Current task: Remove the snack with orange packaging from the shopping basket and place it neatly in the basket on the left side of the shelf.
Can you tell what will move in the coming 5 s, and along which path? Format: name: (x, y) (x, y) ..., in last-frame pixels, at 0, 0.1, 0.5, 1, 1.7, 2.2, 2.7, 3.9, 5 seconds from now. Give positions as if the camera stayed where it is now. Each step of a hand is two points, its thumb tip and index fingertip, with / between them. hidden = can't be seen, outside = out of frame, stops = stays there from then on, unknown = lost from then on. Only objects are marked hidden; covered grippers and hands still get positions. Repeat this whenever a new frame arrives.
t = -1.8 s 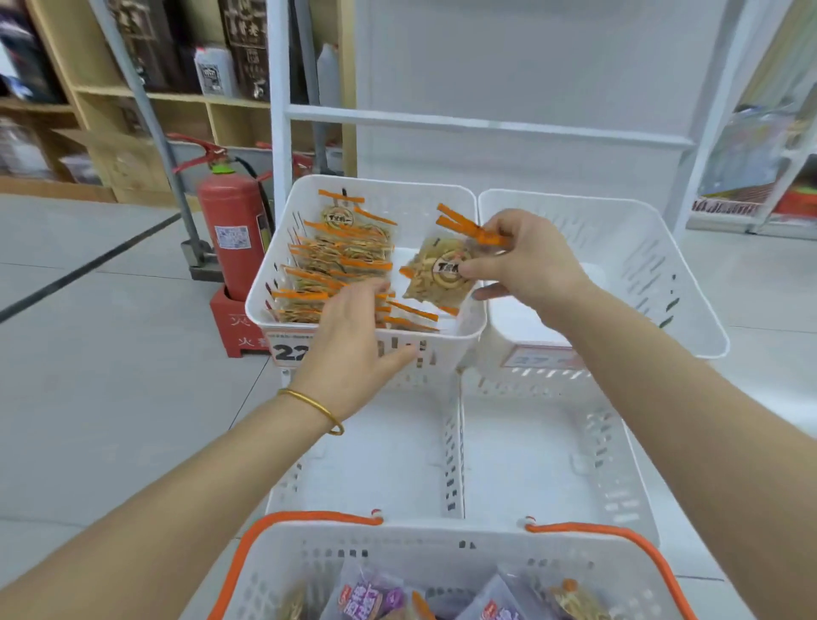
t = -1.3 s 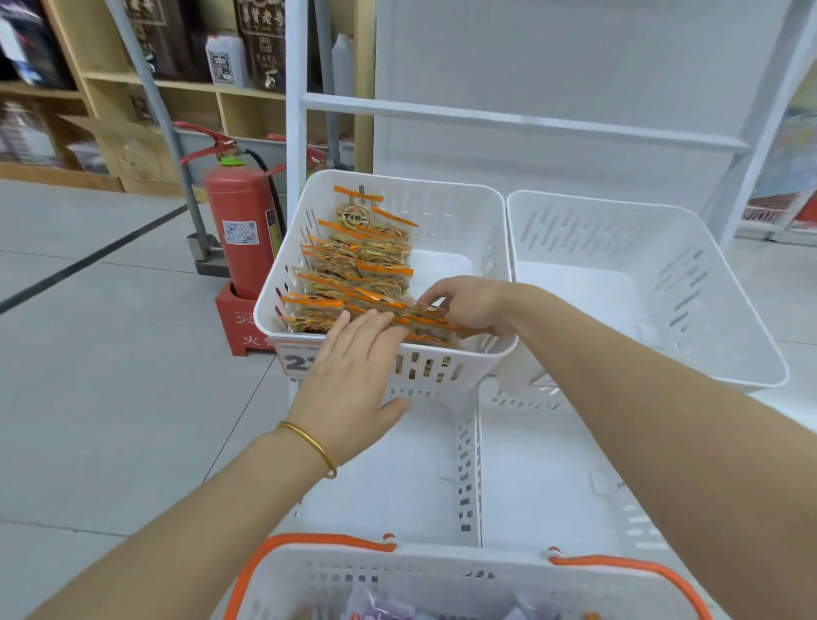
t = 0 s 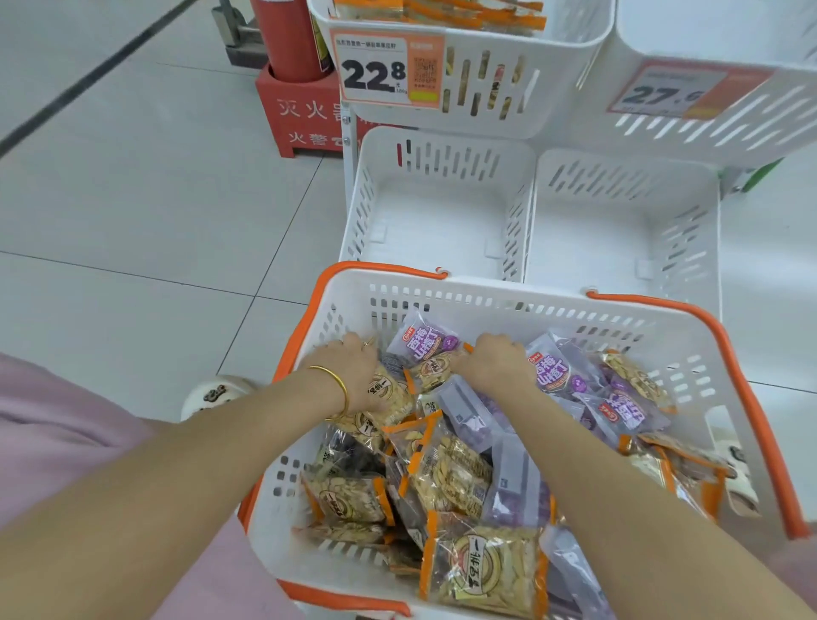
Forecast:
orange-edged snack packet: (384, 396) (385, 396) (399, 400) (420, 304) (484, 255) (542, 187) outside hidden hidden
orange-edged snack packet: (435, 371) (435, 371) (449, 354) (481, 303) (494, 253) (552, 186) outside hidden hidden
left hand: (392, 401)/(368, 354) (393, 410)/(366, 363) (390, 409)/(371, 359) (407, 276)/(410, 275) (522, 300)/(479, 230) (520, 231)/(524, 115) (465, 124)/outside (431, 348)/(450, 304) (476, 379)/(460, 362)
right hand: (456, 354)/(475, 358) (458, 359)/(473, 367) (481, 354)/(493, 348) (488, 348)/(497, 314) (498, 278)/(496, 250) (534, 193)/(524, 126) outside (433, 458)/(410, 396) (484, 367)/(491, 340)

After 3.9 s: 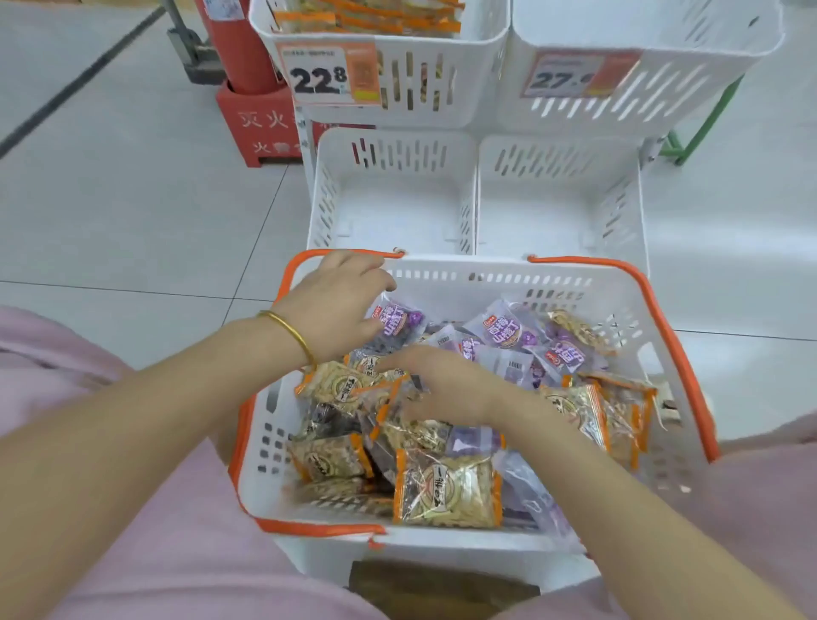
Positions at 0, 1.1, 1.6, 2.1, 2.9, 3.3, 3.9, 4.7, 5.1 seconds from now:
orange-edged snack packet: hidden (413, 322) (425, 295) (450, 292) (441, 251) (451, 175) outside hidden hidden
orange-edged snack packet: hidden (441, 344) (500, 302) (493, 276) (450, 250) (460, 173) outside hidden hidden
left hand: (384, 311)/(399, 272) (424, 331)/(411, 321) (430, 295)/(432, 299) (464, 284)/(474, 296) (471, 275)/(447, 245) (462, 215)/(447, 159) (406, 102)/(385, 46) (451, 239)/(446, 209) (470, 314)/(487, 281)
right hand: (397, 408)/(374, 359) (432, 322)/(434, 298) (498, 192)/(513, 247) (534, 175)/(506, 229) (470, 217)/(482, 217) (474, 169)/(452, 123) outside (603, 275)/(576, 254) (554, 321)/(573, 300)

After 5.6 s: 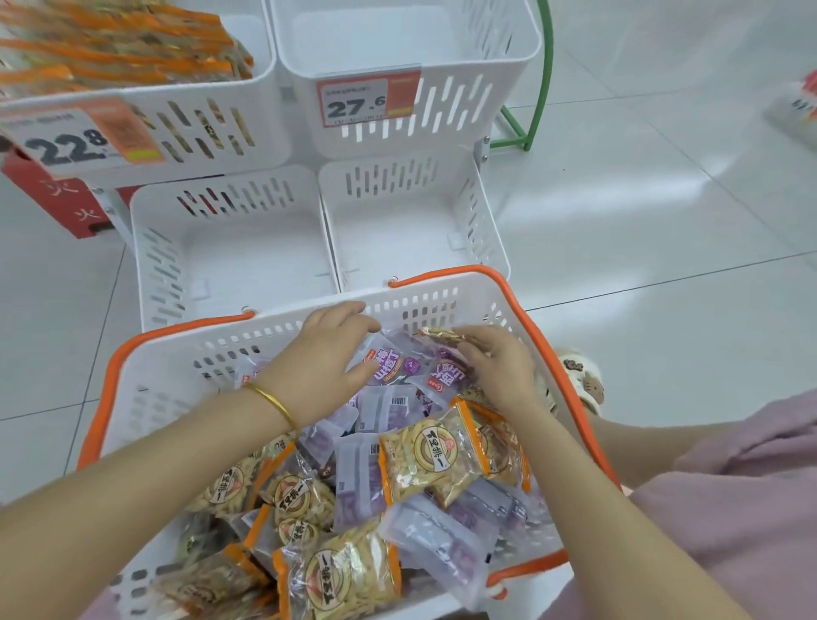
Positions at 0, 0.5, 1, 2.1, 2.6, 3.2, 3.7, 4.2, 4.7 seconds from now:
orange-edged snack packet: (443, 336) (419, 354) (410, 350) (325, 301) outside (182, 2) outside hidden hidden
orange-edged snack packet: hidden (498, 400) (489, 408) (346, 291) outside (188, 4) outside hidden hidden
left hand: (377, 349)/(380, 314) (404, 351)/(400, 327) (394, 345)/(393, 334) (322, 307)/(320, 264) (157, 67)/outside (181, 112)/(161, 94) (152, 103)/(141, 85) (180, 353)/(187, 317) (206, 417)/(218, 378)
right hand: (463, 340)/(454, 326) (489, 384)/(484, 341) (490, 382)/(503, 403) (357, 270)/(390, 215) outside (205, 5)/(187, 11) outside (329, 401)/(292, 391) (281, 470)/(288, 449)

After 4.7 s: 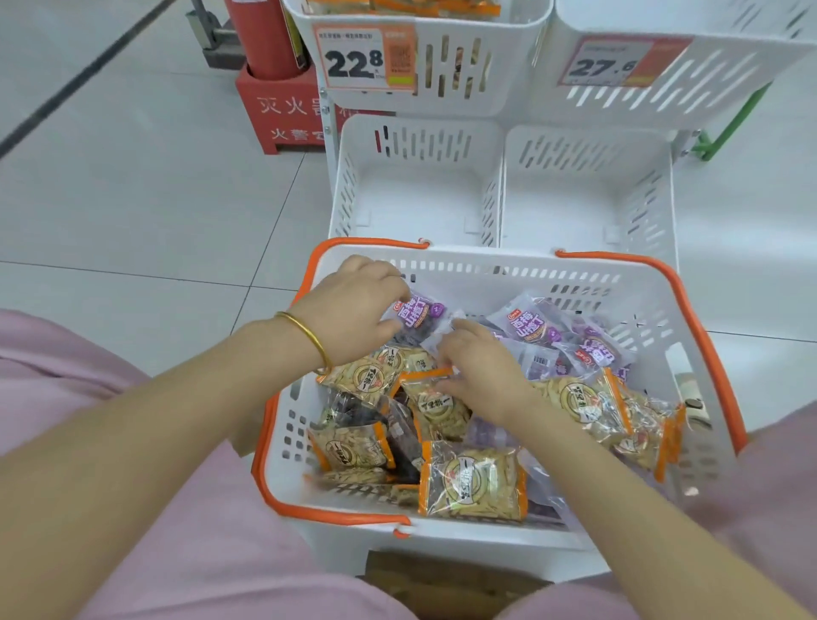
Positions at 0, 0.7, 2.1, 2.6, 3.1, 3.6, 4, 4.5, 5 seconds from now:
orange-edged snack packet: (437, 404) (520, 322) (530, 157) outside outside hidden hidden hidden hidden
orange-edged snack packet: (581, 405) (564, 405) (541, 153) outside outside hidden hidden hidden hidden
orange-edged snack packet: (472, 482) (472, 482) (472, 482) (472, 482) (472, 482) (472, 482) (469, 469) (467, 412) (467, 362)
orange-edged snack packet: (360, 377) (360, 377) (360, 377) (360, 377) (360, 377) (360, 377) (360, 377) (372, 378) (385, 348)
left hand: (402, 313)/(411, 286) (531, 314)/(506, 312) (533, 179)/(503, 61) outside outside (382, 238)/(391, 212) (374, 321)/(383, 302) (349, 399)/(370, 354) (378, 372)/(366, 328)
right hand: (429, 382)/(439, 367) (580, 386)/(605, 364) (537, 161)/(524, 108) outside outside (485, 290)/(450, 269) (438, 437)/(444, 414) (455, 391)/(479, 383) (471, 333)/(468, 338)

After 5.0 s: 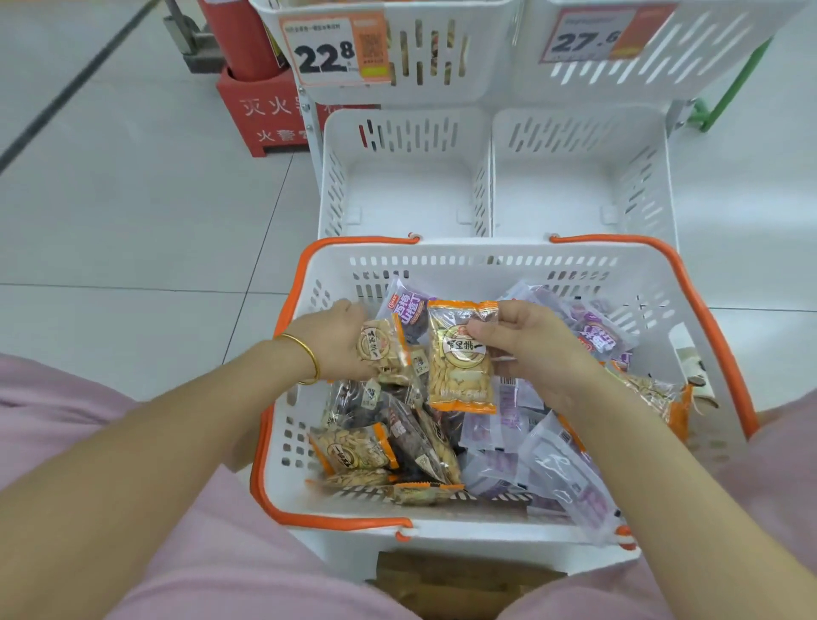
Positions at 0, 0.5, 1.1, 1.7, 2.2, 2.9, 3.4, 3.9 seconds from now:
orange-edged snack packet: (462, 355) (475, 308) (497, 58) outside outside outside outside outside
orange-edged snack packet: (380, 345) (440, 288) (474, 94) outside outside outside outside outside
left hand: (374, 370)/(360, 326) (441, 283)/(443, 268) (487, 149)/(480, 72) outside outside outside outside outside
right hand: (464, 325)/(462, 330) (490, 291)/(492, 290) (493, 62)/outside outside outside outside outside outside

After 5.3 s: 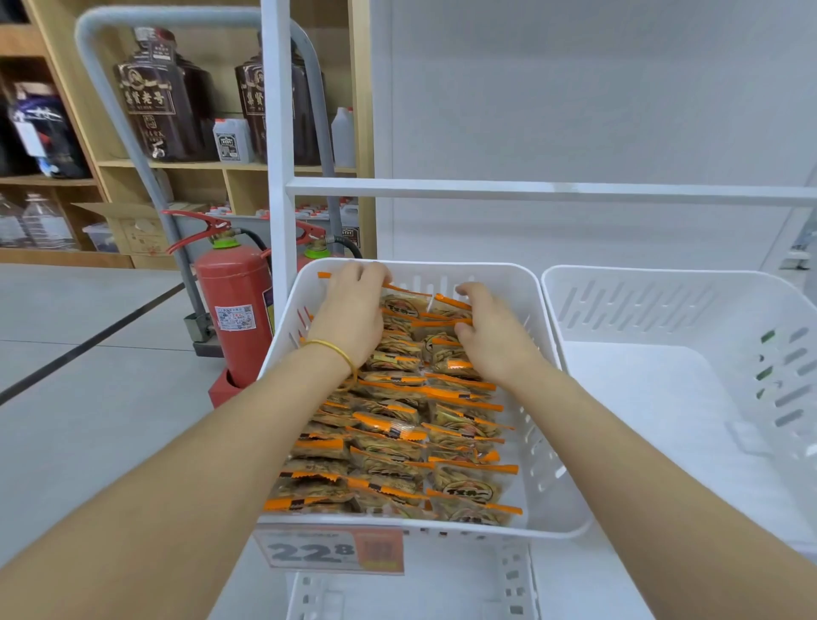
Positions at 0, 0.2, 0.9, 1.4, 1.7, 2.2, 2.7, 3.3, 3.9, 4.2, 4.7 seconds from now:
orange-edged snack packet: (447, 313) (440, 313) (438, 312) (466, 331) stops
orange-edged snack packet: hidden hidden hidden outside outside outside outside outside outside outside (577, 416)
orange-edged snack packet: hidden hidden hidden hidden hidden outside hidden hidden hidden outside (611, 437)
left hand: (370, 302)/(388, 271) (383, 301)/(406, 281) (377, 302)/(390, 277) outside outside unknown
right hand: (460, 316)/(456, 282) (450, 319)/(450, 290) (447, 303)/(458, 291) outside outside unknown

